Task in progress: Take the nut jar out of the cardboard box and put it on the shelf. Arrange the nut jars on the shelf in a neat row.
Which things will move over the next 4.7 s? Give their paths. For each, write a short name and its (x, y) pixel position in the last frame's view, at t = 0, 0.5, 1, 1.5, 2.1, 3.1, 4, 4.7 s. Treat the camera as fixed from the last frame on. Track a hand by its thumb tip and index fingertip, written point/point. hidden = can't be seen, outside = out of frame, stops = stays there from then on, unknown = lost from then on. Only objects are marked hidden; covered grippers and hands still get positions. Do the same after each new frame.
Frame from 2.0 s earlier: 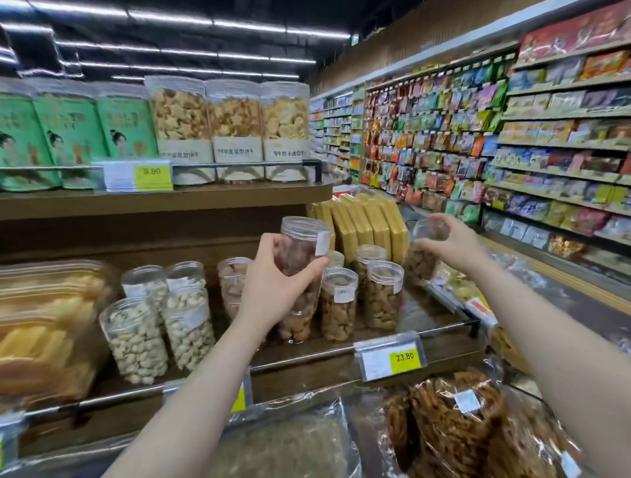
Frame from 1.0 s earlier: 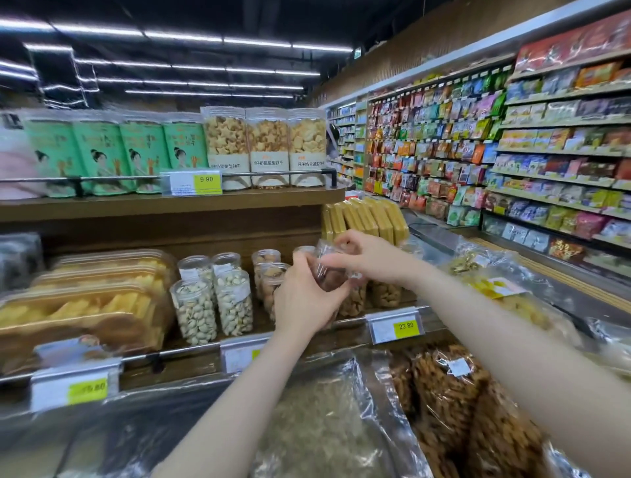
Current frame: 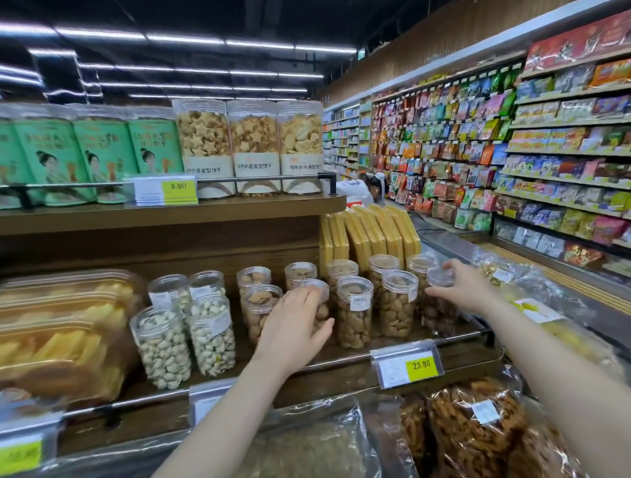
clear jar of pistachios: (163, 348) (163, 348) (163, 348) (163, 348) (144, 354) (130, 359) (123, 339) (123, 339)
clear jar of pistachios: (212, 334) (212, 334) (212, 334) (212, 334) (207, 339) (188, 347) stops
clear jar of pecans: (312, 304) (307, 316) stops
clear jar of pecans: (253, 279) (253, 279) (253, 279) (253, 279) (253, 279) (253, 279) (246, 301) (255, 290)
clear jar of pecans: (301, 273) (301, 273) (301, 273) (301, 273) (301, 273) (301, 273) (292, 282) (290, 285)
left hand: (334, 315)/(328, 288) (156, 354)/(164, 330) outside (24, 345)/(40, 316) (139, 320)/(148, 291) (151, 328)/(162, 309) (248, 284)/(248, 282) (260, 281)/(262, 273)
right hand: (422, 289)/(440, 267) (366, 282)/(386, 254) (145, 402)/(164, 373) (106, 331)/(143, 308) (190, 325)/(179, 292) (179, 334)/(189, 314) (294, 280)/(292, 276) (281, 273)/(288, 268)

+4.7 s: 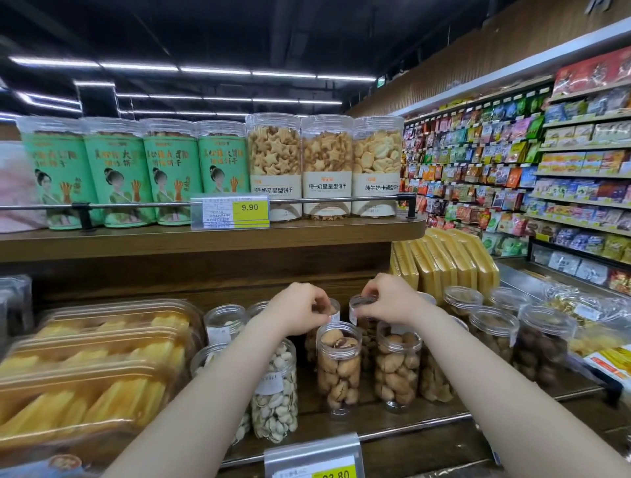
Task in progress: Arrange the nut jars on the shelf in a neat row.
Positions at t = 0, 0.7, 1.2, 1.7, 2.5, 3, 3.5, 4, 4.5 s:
clear jar of pecans: (339, 367) (339, 367) (340, 379) (338, 393) (337, 386) (334, 401) (378, 366) stops
clear jar of pecans: (321, 325) (319, 326) (321, 312) stops
clear jar of almonds: (439, 370) (439, 370) (439, 370) (439, 370) (439, 370) (450, 373) (456, 360) (448, 359) (439, 359)
clear jar of almonds: (492, 335) (492, 335) (492, 335) (492, 335) (492, 335) (492, 335) (494, 350) (493, 356) (498, 353)
left hand: (329, 315)/(329, 306) (324, 315)/(326, 305) (354, 354)/(352, 342) (354, 363)/(354, 342) (348, 358)/(345, 336) (348, 345)/(346, 317) (424, 305)/(427, 287) (456, 341)/(458, 325) (412, 307)/(432, 291)
right hand: (353, 307)/(359, 301) (361, 312)/(356, 298) (387, 345)/(382, 331) (399, 342)/(387, 339) (395, 355)/(379, 330) (439, 349)/(427, 313) (504, 311)/(493, 295) (497, 334)/(491, 319) (456, 301)/(453, 294)

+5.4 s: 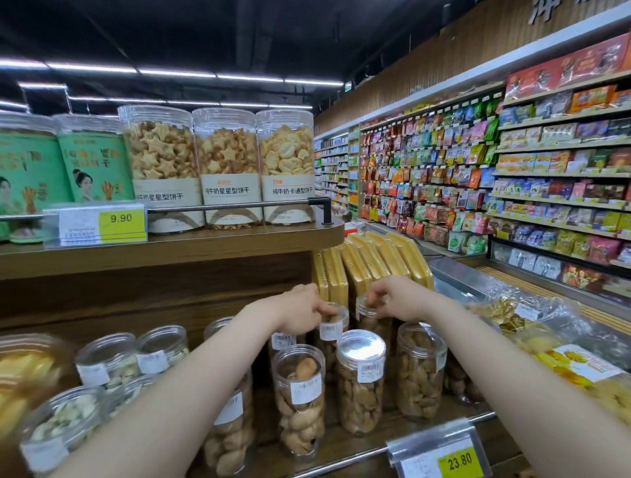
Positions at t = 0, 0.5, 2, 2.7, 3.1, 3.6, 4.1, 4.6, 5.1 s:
clear jar of dark round nuts: (463, 382) (463, 382) (463, 382) (463, 382) (463, 382) (489, 367) (477, 368) (473, 362) (468, 364)
clear jar of almonds: (360, 381) (360, 381) (362, 393) (362, 393) (362, 392) (365, 396) (365, 396) (365, 396) (365, 390)
left hand: (319, 311)/(342, 309) (308, 320)/(336, 310) (404, 318)/(388, 293) (404, 318)/(390, 297) (406, 319)/(393, 301) (432, 350)/(427, 339) (435, 351)/(429, 340) (453, 352)/(429, 335) (387, 316)/(370, 298)
right hand: (376, 311)/(368, 309) (383, 304)/(364, 307) (432, 297)/(415, 300) (428, 298)/(413, 299) (428, 294)/(429, 290) (495, 315)/(473, 324) (459, 330)/(458, 320) (460, 317)/(446, 308) (421, 306)/(412, 299)

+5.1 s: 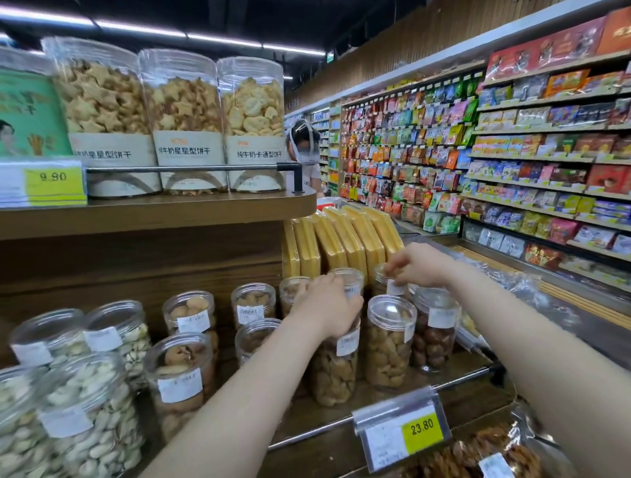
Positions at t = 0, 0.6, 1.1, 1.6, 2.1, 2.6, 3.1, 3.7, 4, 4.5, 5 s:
clear jar of pistachios: (18, 424) (18, 424) (18, 424) (18, 424) (19, 450) (34, 411) (27, 404) (5, 414) stops
clear jar of pistachios: (91, 416) (91, 416) (91, 416) (91, 416) (73, 440) (87, 405) (78, 406) (75, 390) stops
clear jar of pecans: (181, 382) (181, 382) (181, 382) (181, 382) (181, 382) (181, 382) (181, 382) (181, 382) (181, 382) (173, 411) (151, 396)
clear jar of pecans: (256, 341) (256, 341) (256, 341) (256, 341) (256, 341) (256, 341) (256, 341) (256, 341) (256, 341) (240, 392) (172, 404)
clear jar of pecans: (190, 315) (190, 315) (190, 315) (190, 315) (190, 315) (190, 315) (190, 315) (180, 313) (168, 325) (168, 312) (168, 312)
clear jar of pecans: (253, 304) (253, 304) (253, 304) (253, 304) (253, 304) (253, 304) (253, 304) (239, 316) (217, 311) stops
clear jar of almonds: (334, 363) (335, 365) (334, 364) (321, 367) stops
clear jar of almonds: (388, 341) (389, 342) (394, 348) (378, 353) stops
left hand: (358, 289)/(342, 271) (367, 332)/(354, 307) (350, 321)/(341, 272) outside outside outside/(13, 354) outside/(20, 356) (160, 319)/(189, 299) (144, 322)/(176, 303) (144, 391)/(186, 333) (139, 392)/(174, 332)
right hand: (393, 279)/(384, 272) (410, 326)/(390, 299) (395, 321)/(384, 286) (121, 462)/(153, 377) (3, 477)/(20, 386) (60, 427)/(64, 359) (70, 423)/(71, 351) (234, 305)/(227, 301) (209, 319)/(210, 312) (269, 332)/(253, 319) (228, 358)/(217, 323)

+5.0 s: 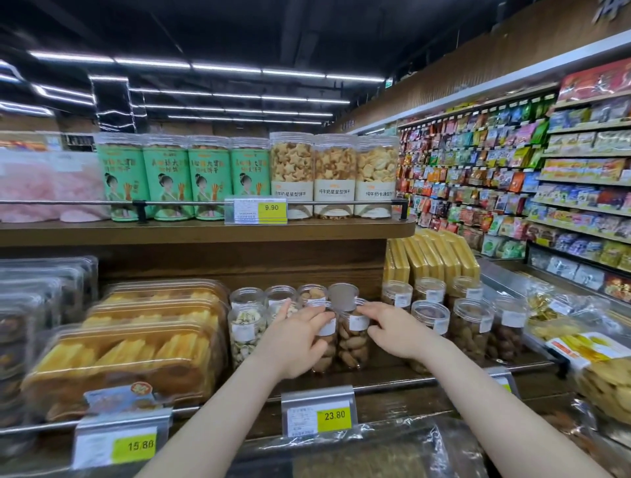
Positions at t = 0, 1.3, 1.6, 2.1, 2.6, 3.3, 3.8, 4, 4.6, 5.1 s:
clear jar of dark round nuts: (507, 330) (507, 330) (507, 330) (507, 330) (507, 330) (507, 330) (507, 330) (507, 330) (506, 325) (446, 321)
clear jar of almonds: (466, 291) (466, 291) (466, 291) (466, 291) (466, 291) (466, 291) (462, 302) (438, 303) (429, 288) (429, 288)
clear jar of pecans: (321, 340) (330, 322) stops
clear jar of pecans: (353, 337) (351, 317) stops
clear jar of almonds: (430, 330) (430, 330) (430, 330) (430, 330) (414, 332) (394, 337) (389, 340) stops
clear jar of almonds: (470, 330) (470, 330) (470, 330) (470, 330) (447, 330) (421, 327) stops
clear jar of almonds: (396, 295) (394, 306) (377, 312) (372, 290) stops
clear jar of almonds: (430, 291) (423, 292) (403, 306) (403, 288) stops
left hand: (324, 333)/(336, 303) (403, 296)/(408, 283) (380, 292)/(391, 285) (404, 297)/(410, 282) (423, 321)/(427, 300) (403, 315)/(408, 302) (414, 299)/(406, 282) (416, 298)/(406, 281) (433, 296)/(417, 277) (429, 298)/(414, 280)
right hand: (368, 322)/(354, 302) (434, 291)/(422, 284) (413, 288)/(397, 284) (452, 284)/(434, 276) (455, 314)/(432, 301) (422, 309)/(405, 292) (465, 288)/(455, 281) (442, 288)/(428, 280) (517, 297)/(499, 293) (458, 302)/(437, 294)

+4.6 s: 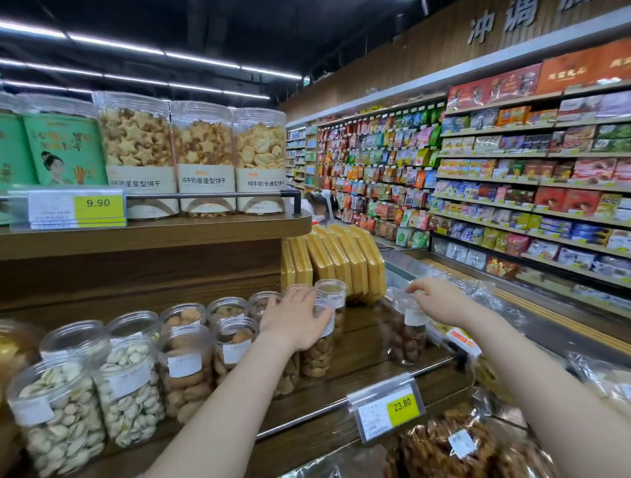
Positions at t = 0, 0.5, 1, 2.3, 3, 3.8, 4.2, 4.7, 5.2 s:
clear jar of dark round nuts: (407, 328) (344, 333) (345, 337) (349, 338) (347, 344) (347, 344) (347, 344) (347, 344) (353, 345)
clear jar of pistachios: (129, 391) (129, 391) (129, 391) (129, 391) (118, 403) (128, 380) stops
clear jar of pecans: (185, 373) (185, 373) (185, 373) (185, 373) (175, 392) (163, 416) (182, 394) (183, 359) (183, 359)
clear jar of pecans: (235, 347) (235, 347) (235, 347) (235, 347) (235, 347) (229, 374) (228, 376) (236, 369) (236, 369)
clear jar of almonds: (283, 370) (283, 370) (283, 370) (283, 370) (283, 370) (283, 370) (283, 370) (282, 355) (285, 359)
left hand: (333, 303)/(318, 281) (329, 305)/(315, 285) (323, 305)/(314, 286) (319, 293)/(307, 274) (67, 452)/(45, 367) (202, 340)/(193, 300) (210, 336)/(198, 304) (281, 303)/(268, 277) (312, 306)/(300, 288)
right hand: (417, 294)/(402, 290) (361, 307)/(339, 298) (338, 296)/(321, 285) (333, 271)/(331, 260) (111, 397)/(105, 353) (239, 327)/(234, 299) (228, 327)/(227, 307) (312, 286)/(307, 273) (318, 295)/(315, 285)

